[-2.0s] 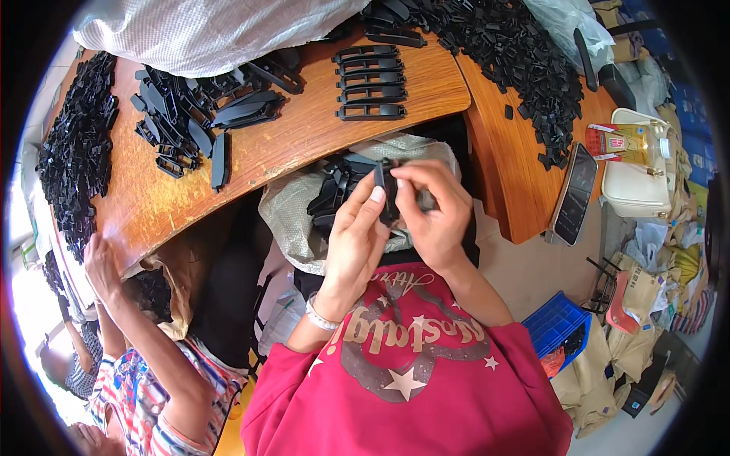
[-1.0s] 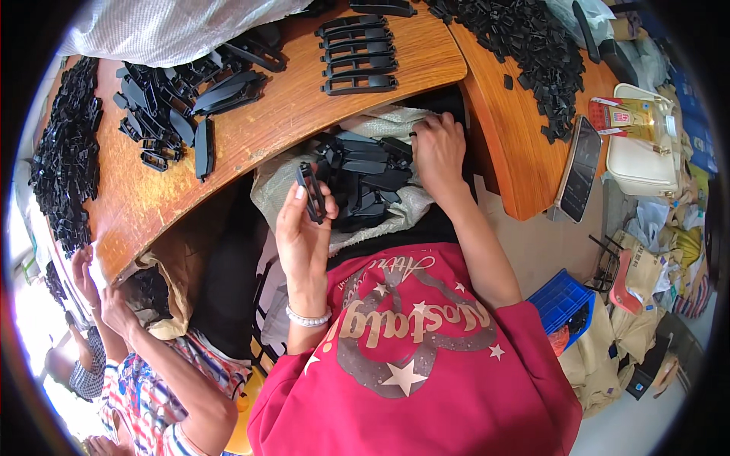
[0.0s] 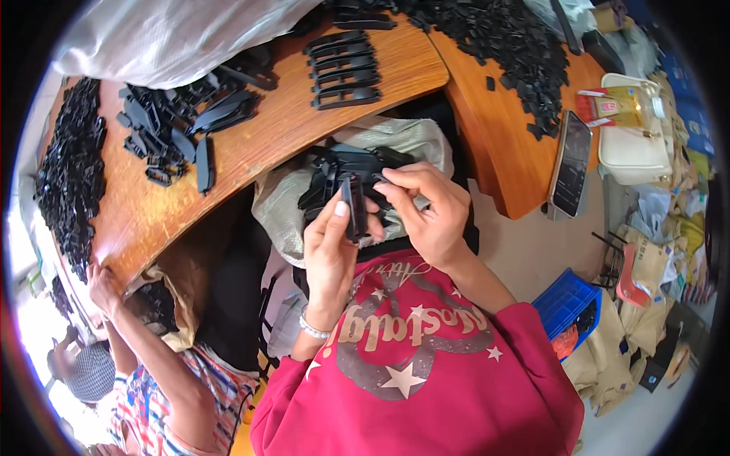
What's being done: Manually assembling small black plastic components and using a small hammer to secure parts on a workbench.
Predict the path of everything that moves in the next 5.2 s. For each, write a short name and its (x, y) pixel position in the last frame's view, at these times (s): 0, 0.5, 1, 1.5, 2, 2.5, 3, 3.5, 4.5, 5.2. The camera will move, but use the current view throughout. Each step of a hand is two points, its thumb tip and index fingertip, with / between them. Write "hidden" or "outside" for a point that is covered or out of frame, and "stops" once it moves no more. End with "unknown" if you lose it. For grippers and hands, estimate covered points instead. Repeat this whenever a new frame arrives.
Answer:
black plastic buckle frame: (354, 206) (354, 210) (352, 192) (343, 124) (346, 115) (350, 115) stops
small hammer with black handle: (565, 23) (565, 23) (565, 23) (556, 16) (542, 107) (417, 150) (417, 134) (432, 101) (445, 57) (537, 18)
small black plastic insert: (380, 179) (355, 188) hidden hidden hidden hidden hidden hidden hidden hidden
left hand: (339, 204)/(361, 185) (348, 209)/(353, 184) (354, 198)/(352, 187) (328, 140)/(322, 117) (331, 133)/(327, 115) (338, 134)/(340, 117) (345, 124)/(347, 89) (346, 125)/(346, 91) (348, 126)/(345, 96) (331, 69)/(334, 42)
right hand: (385, 184)/(388, 171) (372, 221)/(363, 184) (380, 203)/(368, 179) (556, 27)/(557, 18) (548, 111)/(550, 66) (424, 172)/(414, 123) (436, 169)/(421, 119) (445, 136)/(431, 86) (455, 62)/(439, 25) (363, 148)/(363, 136)

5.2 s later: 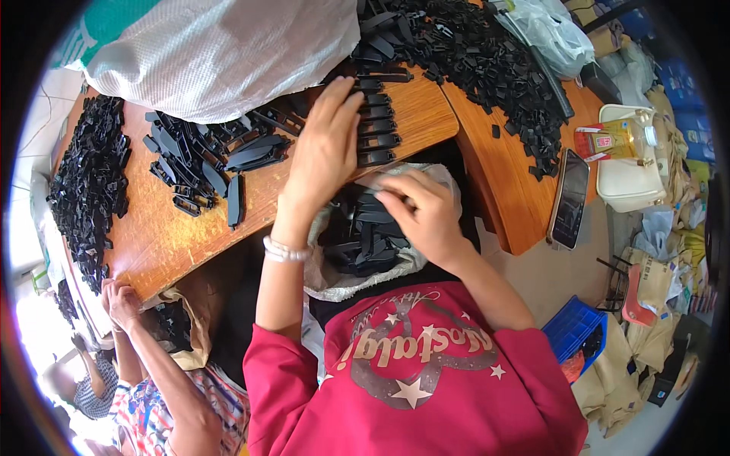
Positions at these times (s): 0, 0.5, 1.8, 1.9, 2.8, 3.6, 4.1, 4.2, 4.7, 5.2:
black plastic buckle frame: (373, 158) (398, 150) (357, 91) stops
row of black plastic buckle frames: (372, 115) (367, 128) (359, 130) stops
small black plastic insert: hidden hidden (417, 102) (417, 103) (380, 155) (384, 155) (384, 155) (384, 155) hidden hidden
small black plastic insert: hidden hidden hidden hidden hidden hidden (466, 69) (464, 67) (374, 141) (374, 142)
left hand: (355, 119)/(358, 94) (342, 129)/(339, 113) (362, 174)/(358, 158) stops
right hand: (382, 193)/(383, 182) (399, 148)/(412, 160) (424, 101)/(422, 88) (422, 103)/(420, 89) (391, 162)/(390, 154) (483, 90)/(480, 85) (468, 74)/(466, 69) (469, 74)/(469, 70) (387, 151)/(380, 138) (414, 123)/(406, 115)

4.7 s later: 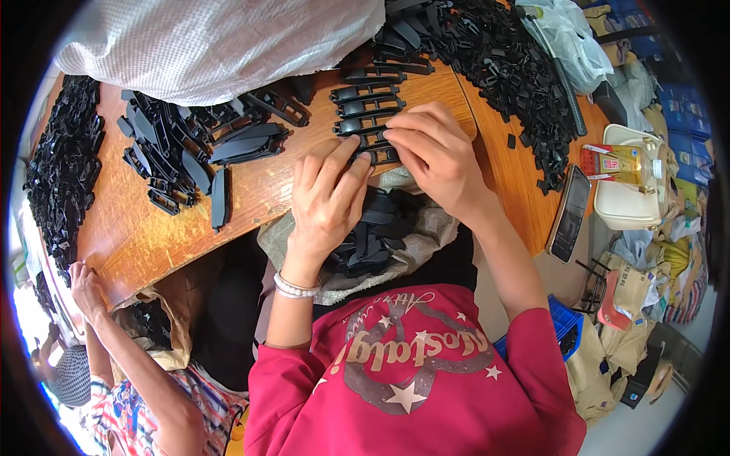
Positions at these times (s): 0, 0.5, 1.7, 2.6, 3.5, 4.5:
small black plastic insert: hidden hidden hidden (487, 87) (385, 96) hidden
left hand: (365, 174)/(366, 155) (361, 170)/(363, 155) (372, 169)/(365, 140) (368, 165)/(363, 140) (373, 164)/(366, 122) (366, 163)/(359, 121)
right hand: (398, 148)/(394, 134) (431, 121)/(425, 112) (379, 112)/(389, 114) (499, 88)/(494, 84) (390, 86)/(400, 90) (503, 98)/(500, 94)

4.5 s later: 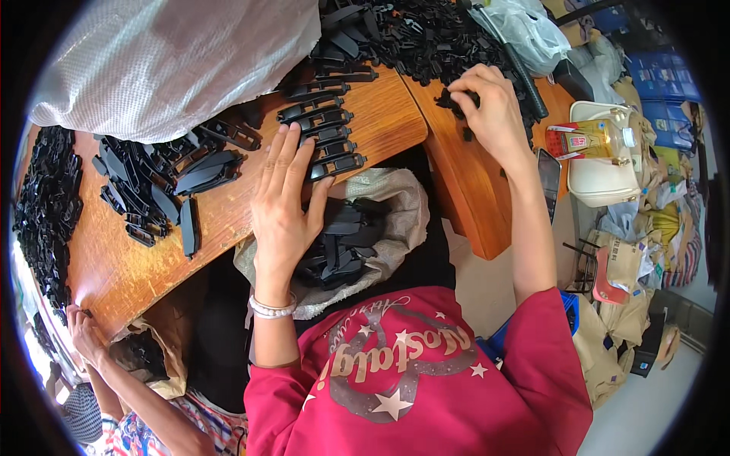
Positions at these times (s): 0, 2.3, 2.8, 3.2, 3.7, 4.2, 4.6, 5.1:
small black plastic insert: (448, 92) (321, 102) hidden hidden hidden hidden hidden hidden
small black plastic insert: hidden hidden (440, 66) (449, 67) (330, 86) (327, 90) hidden hidden
long black plastic piece: (347, 75) (347, 75) (347, 75) (347, 75) (346, 75) (346, 75) (345, 76) (374, 133)
left hand: (322, 177)/(309, 137) (331, 177)/(316, 140) (326, 178)/(313, 138) (344, 183)/(315, 131) (355, 143)/(315, 97) (358, 147)/(317, 102) (353, 142)/(315, 101) (368, 179)/(335, 123)
right hand: (455, 91)/(452, 88) (329, 106)/(327, 100) (437, 67)/(436, 64) (445, 67)/(451, 66) (337, 89)/(336, 80) (343, 96)/(330, 86) (356, 83)/(350, 78) (373, 154)/(372, 144)

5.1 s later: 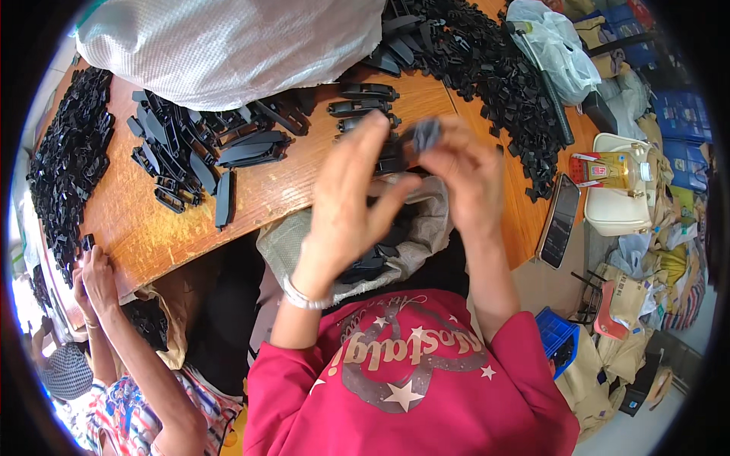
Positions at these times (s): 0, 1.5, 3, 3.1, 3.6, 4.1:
long black plastic piece: (422, 137) (430, 151) (380, 112) (382, 112) (390, 112) (371, 111)
left hand: (409, 179)/(388, 121) (360, 188)/(361, 175) (385, 179)/(372, 135) (383, 179)/(370, 134) (385, 176)/(370, 140) (387, 175)/(371, 142)
right hand: (419, 156)/(419, 146) (478, 120)/(430, 167) (446, 49)/(413, 100) (417, 55)/(395, 105) (480, 61)/(439, 98) (427, 46)/(400, 101)

